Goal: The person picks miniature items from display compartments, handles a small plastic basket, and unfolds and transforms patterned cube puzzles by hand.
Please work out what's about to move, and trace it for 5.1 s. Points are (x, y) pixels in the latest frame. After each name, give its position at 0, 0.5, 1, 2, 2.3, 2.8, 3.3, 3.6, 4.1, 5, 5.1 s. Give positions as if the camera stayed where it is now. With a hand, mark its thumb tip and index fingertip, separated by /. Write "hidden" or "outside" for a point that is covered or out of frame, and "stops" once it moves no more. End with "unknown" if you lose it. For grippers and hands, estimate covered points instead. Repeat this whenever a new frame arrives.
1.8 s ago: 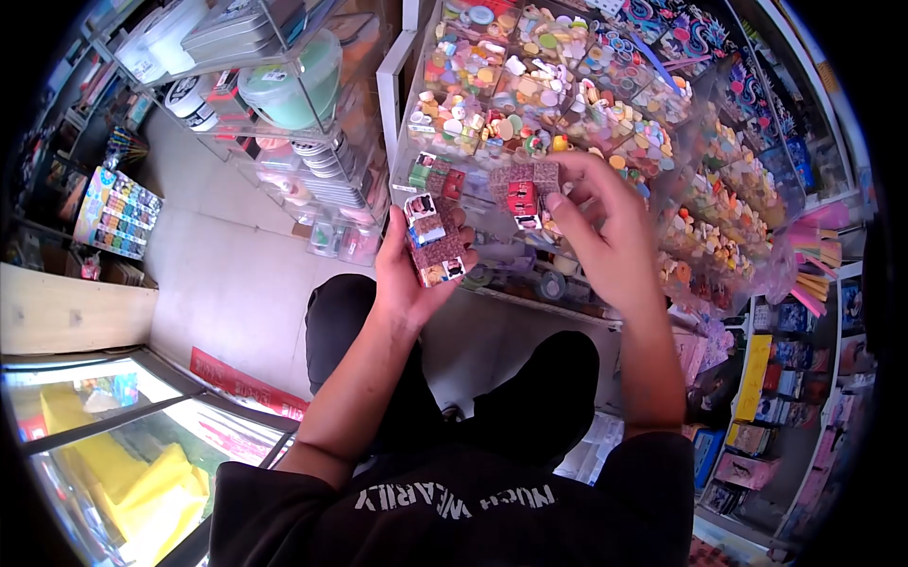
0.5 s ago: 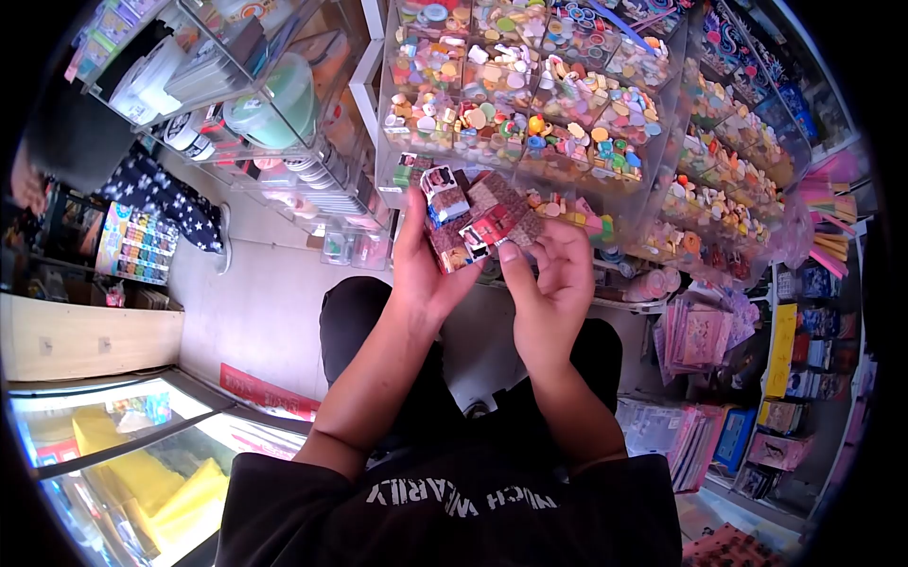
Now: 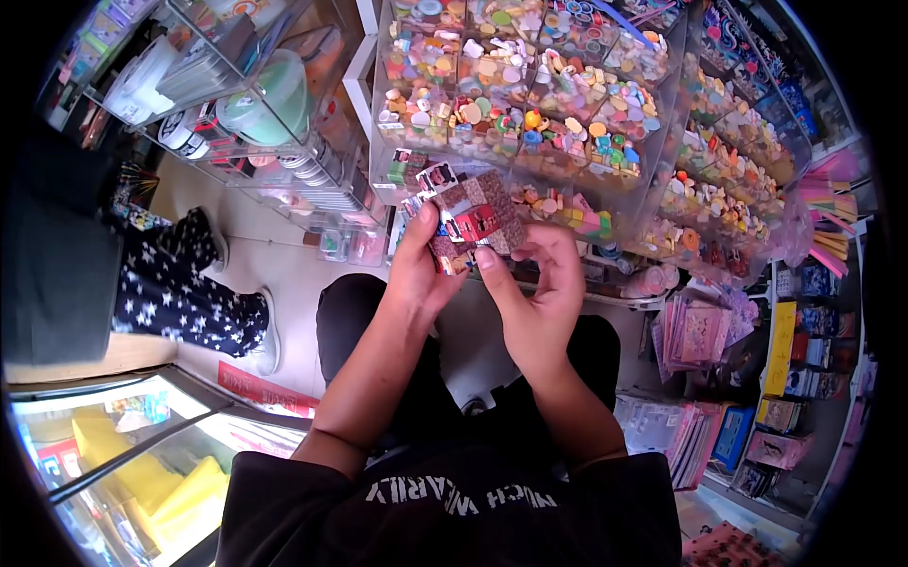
brown patterned cube puzzle with blue and orange figures: (444, 215) (461, 240) (461, 242) (471, 252) (465, 247) (466, 246) (464, 246) (463, 242) (446, 229) stops
brown patterned cube puzzle with red figure: (484, 217) (495, 248) (498, 248) (520, 257) (510, 239) (509, 237) (510, 234) (501, 230) (483, 205) stops
left hand: (419, 204)/(472, 178) (436, 214)/(491, 202) (443, 222)/(495, 205) (493, 245)/(510, 227) (483, 232)/(501, 218) (472, 216)/(497, 219) (478, 224)/(497, 218) (471, 213)/(497, 216) (435, 200)/(476, 199) stops
right hand: (484, 256)/(518, 236) (495, 287)/(501, 200) (492, 288)/(500, 200) (521, 246)/(514, 219) (514, 227)/(508, 200) (491, 276)/(498, 187) (500, 254)/(503, 200) (512, 236)/(535, 177) (467, 272)/(488, 224) (480, 256)/(483, 236) (477, 257)/(481, 237)

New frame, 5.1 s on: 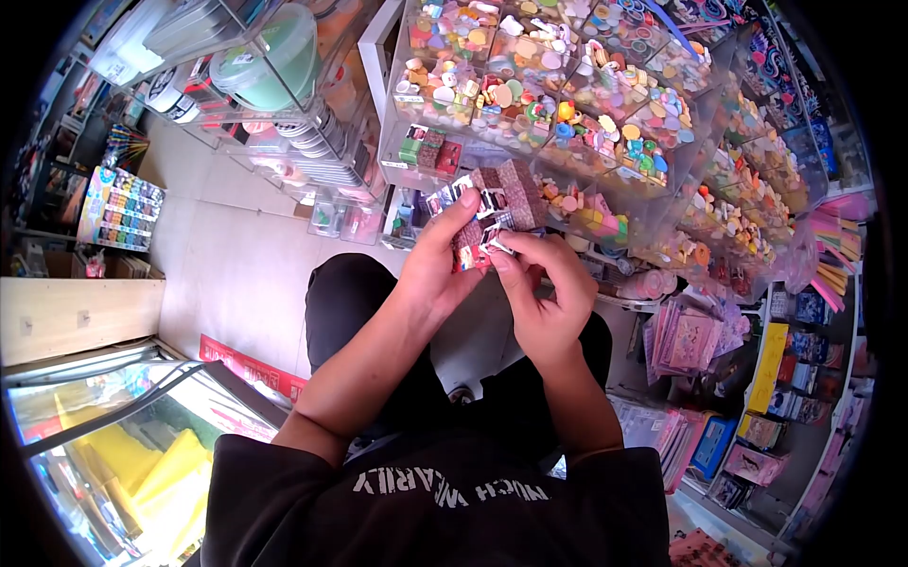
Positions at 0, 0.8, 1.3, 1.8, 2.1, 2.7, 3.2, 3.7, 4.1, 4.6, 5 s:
brown patterned cube puzzle with blue and orange figures: (457, 220) (466, 229) (466, 231) (468, 231) (472, 239) (475, 238) (460, 227) (457, 228) (455, 222) (491, 245) (495, 245)
brown patterned cube puzzle with red figure: (505, 201) (516, 222) (516, 221) (515, 220) (490, 206) (492, 200) (487, 204) (490, 212) (504, 218) (533, 241) (536, 242)
left hand: (461, 186)/(501, 184) (484, 207)/(498, 194) (481, 203)/(500, 190) (474, 199)/(501, 192) (437, 185)/(490, 183) (445, 185)/(503, 191) (441, 184)/(488, 181) (447, 186)/(485, 182) (458, 196)/(481, 186) (522, 240)/(515, 208) (525, 250)/(512, 204)
right hand: (498, 256)/(506, 236) (530, 204)/(549, 191) (527, 202)/(544, 187) (549, 201)/(553, 188) (550, 247)/(572, 210) (510, 251)/(540, 219) (505, 251)/(540, 220) (502, 255)/(523, 224) (495, 253)/(539, 210) (537, 249)/(546, 224) (540, 247)/(543, 224)

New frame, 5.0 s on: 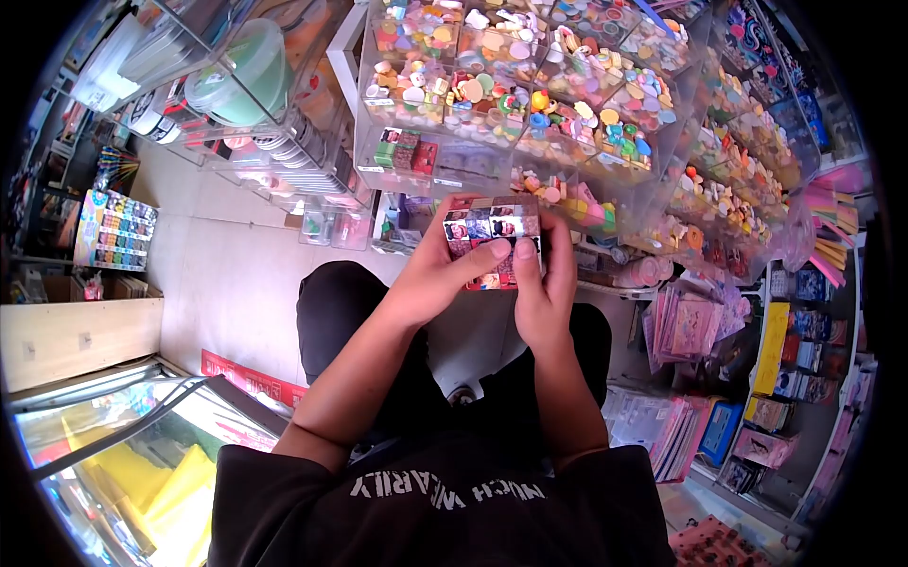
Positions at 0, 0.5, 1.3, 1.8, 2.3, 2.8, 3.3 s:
brown patterned cube puzzle with blue and orange figures: (474, 242) (486, 242) (497, 257) (497, 262) (505, 251) (508, 254) (513, 388)
brown patterned cube puzzle with red figure: (516, 237) (527, 271) (516, 300) (523, 303) (517, 300) (523, 295) (529, 287)
left hand: (505, 245)/(490, 200) (516, 279)/(504, 219) (519, 292)/(523, 244) (526, 301)/(529, 251) (518, 285)/(525, 239) (520, 271)/(530, 240) (517, 343)/(527, 335)
right hand: (520, 241)/(523, 217) (524, 233)/(528, 206) (485, 253)/(514, 231) (492, 244)/(514, 231) (492, 254)/(512, 233) (498, 232)/(513, 230) (550, 239)/(524, 256)

